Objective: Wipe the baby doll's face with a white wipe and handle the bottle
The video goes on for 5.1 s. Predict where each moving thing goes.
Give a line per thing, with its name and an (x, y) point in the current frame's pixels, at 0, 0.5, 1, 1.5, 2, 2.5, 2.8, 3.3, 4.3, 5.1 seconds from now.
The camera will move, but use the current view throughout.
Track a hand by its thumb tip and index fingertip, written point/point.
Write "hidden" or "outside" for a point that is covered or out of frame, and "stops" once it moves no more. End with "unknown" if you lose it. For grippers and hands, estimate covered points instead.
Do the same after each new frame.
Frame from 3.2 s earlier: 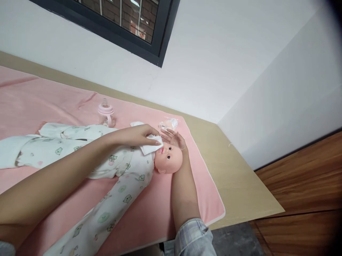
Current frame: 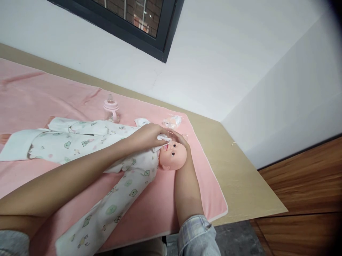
white wipe: (162, 139) (161, 145) (160, 141) (163, 138) (165, 143) (164, 137) (155, 121) (149, 114) (173, 123) (173, 124)
left hand: (166, 142)/(166, 144) (162, 147)/(163, 149) (161, 143)/(162, 145) (165, 140)/(165, 141) (166, 145)/(167, 148) (168, 138)/(171, 135) (158, 119)/(160, 112) (152, 115)/(152, 106) (122, 83)/(123, 87) (112, 108)/(102, 105)

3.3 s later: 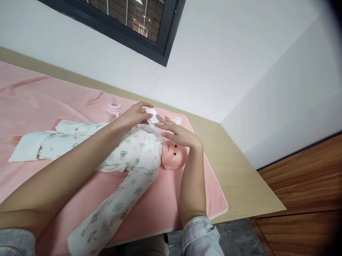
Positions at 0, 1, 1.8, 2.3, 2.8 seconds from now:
white wipe: (152, 116) (174, 124) stops
left hand: (155, 117)/(154, 109) (126, 88)/(127, 91) (116, 111)/(105, 107) (118, 119)/(115, 106) (120, 108)/(115, 95)
right hand: (159, 136)/(151, 126) (178, 130)/(179, 125) (189, 129)/(187, 125) unknown

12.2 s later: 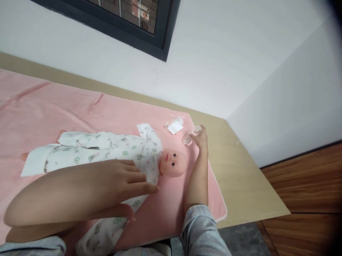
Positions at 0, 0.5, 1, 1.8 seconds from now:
pink baby bottle: (192, 135) (178, 126) (161, 127) (108, 118)
right hand: (191, 135)/(201, 125) (176, 126)/(195, 106) (158, 129)/(177, 104) (184, 140)/(189, 134)

